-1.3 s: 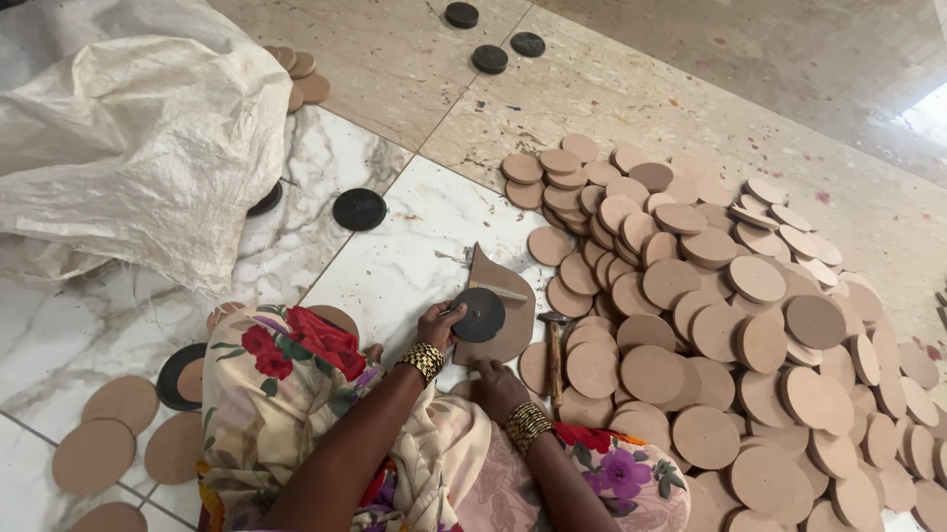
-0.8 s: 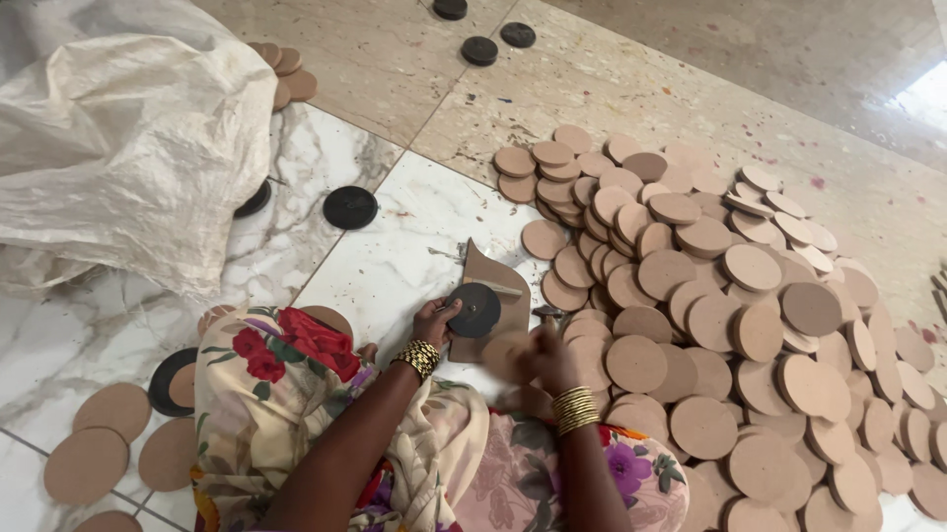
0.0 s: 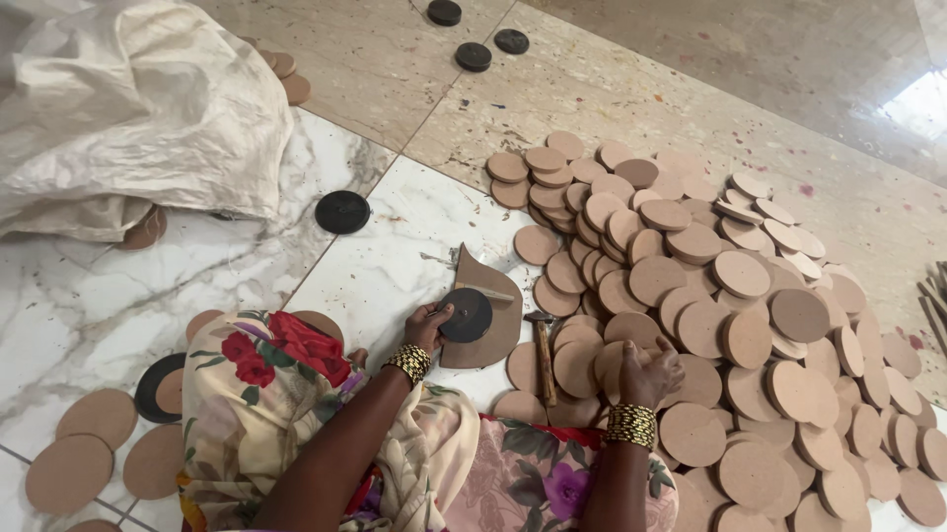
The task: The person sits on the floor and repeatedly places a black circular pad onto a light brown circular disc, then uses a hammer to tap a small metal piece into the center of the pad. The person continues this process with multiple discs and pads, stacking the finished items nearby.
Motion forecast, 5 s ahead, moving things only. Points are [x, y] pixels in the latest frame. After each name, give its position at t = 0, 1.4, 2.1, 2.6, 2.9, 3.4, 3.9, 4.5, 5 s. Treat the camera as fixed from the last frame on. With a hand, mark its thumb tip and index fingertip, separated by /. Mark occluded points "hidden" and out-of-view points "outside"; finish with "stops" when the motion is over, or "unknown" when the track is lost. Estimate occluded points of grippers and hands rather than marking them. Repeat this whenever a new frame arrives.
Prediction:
black circular pad with center nail: [463, 315] [465, 313] [469, 316] [487, 321] [489, 324] [491, 320] [491, 329] [602, 316] [640, 342]
left hand: [451, 303]/[449, 302] [452, 301]/[450, 300] [459, 303]/[452, 296] [473, 310]/[471, 298] [475, 312]/[473, 303] [475, 315]/[474, 307] [481, 325]/[474, 314] [466, 314]/[465, 306] [477, 421]/[479, 407]
right hand: [626, 344]/[660, 341] [625, 342]/[654, 341] [590, 330]/[606, 321] [500, 338]/[507, 313] [504, 342]/[513, 317] [489, 337]/[496, 316] [495, 333]/[501, 325] [614, 324]/[613, 322] [654, 347]/[652, 350]

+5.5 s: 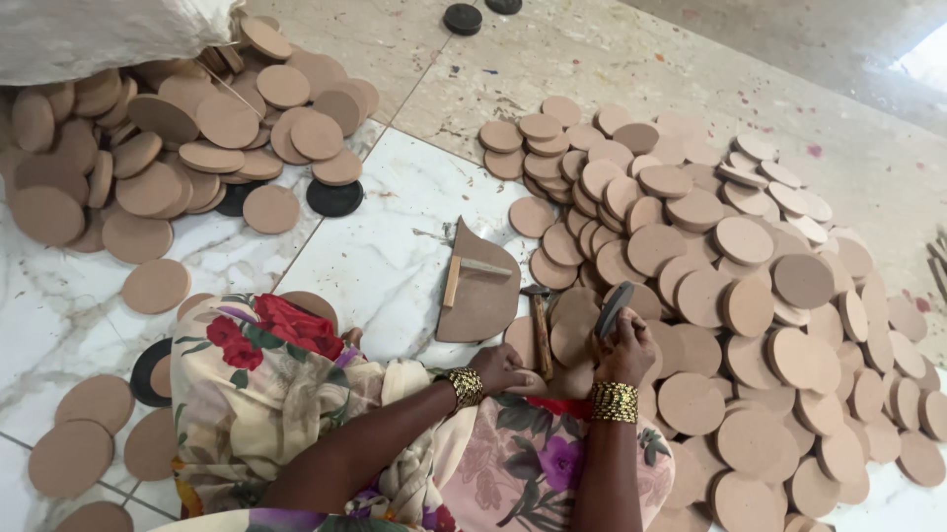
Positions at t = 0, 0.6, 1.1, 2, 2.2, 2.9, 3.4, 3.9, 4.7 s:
black circular pad with center nail: [613, 310] [680, 323] [574, 305] [569, 311] [569, 313] [521, 300] [506, 300] [489, 307] [488, 304]
light brown disc: [271, 208] [271, 208] [271, 208] [421, 229] [487, 289] [482, 301] [483, 311] [483, 311] hidden
left hand: [528, 382]/[515, 367] [572, 297]/[582, 296] [454, 267]/[441, 252] [450, 265]/[445, 231] [493, 330]/[490, 261] [489, 327]/[476, 285] [461, 289]/[474, 266] [455, 289]/[464, 274] [455, 300]/[465, 276]
right hand: [627, 312]/[624, 313] [691, 332]/[687, 329] [582, 306]/[585, 306] [578, 312]/[579, 310] [577, 312]/[578, 311] [526, 300]/[532, 296] [511, 303]/[515, 298] [480, 333]/[505, 286] [475, 331]/[505, 284]

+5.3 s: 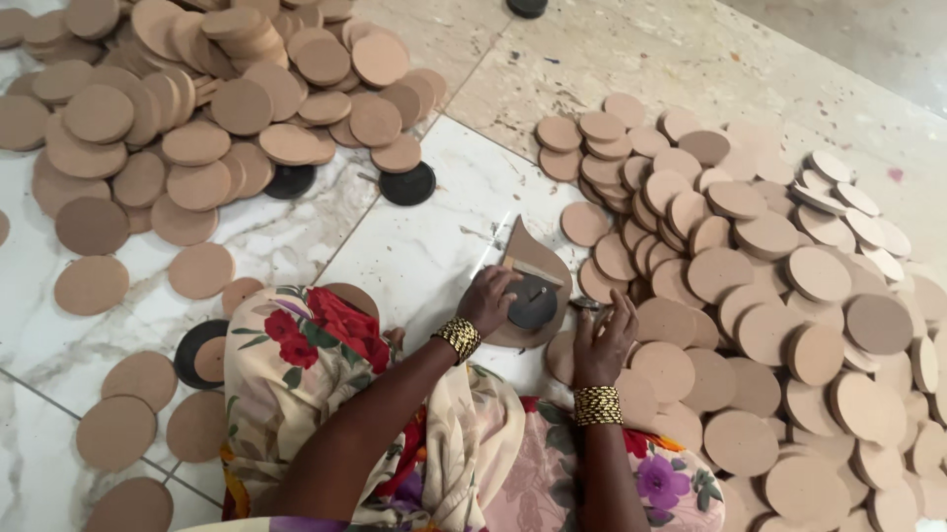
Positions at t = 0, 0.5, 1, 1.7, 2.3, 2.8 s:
left hand: [512, 296]/[518, 277] [515, 323]/[515, 265] [514, 322]/[517, 267] [513, 323]/[518, 267] [503, 305]/[500, 276] [502, 298]/[497, 275]
right hand: [583, 319]/[610, 297] [541, 326]/[556, 292] [530, 312]/[542, 280] [590, 311]/[604, 298] [566, 335]/[580, 306] [564, 336]/[577, 314]

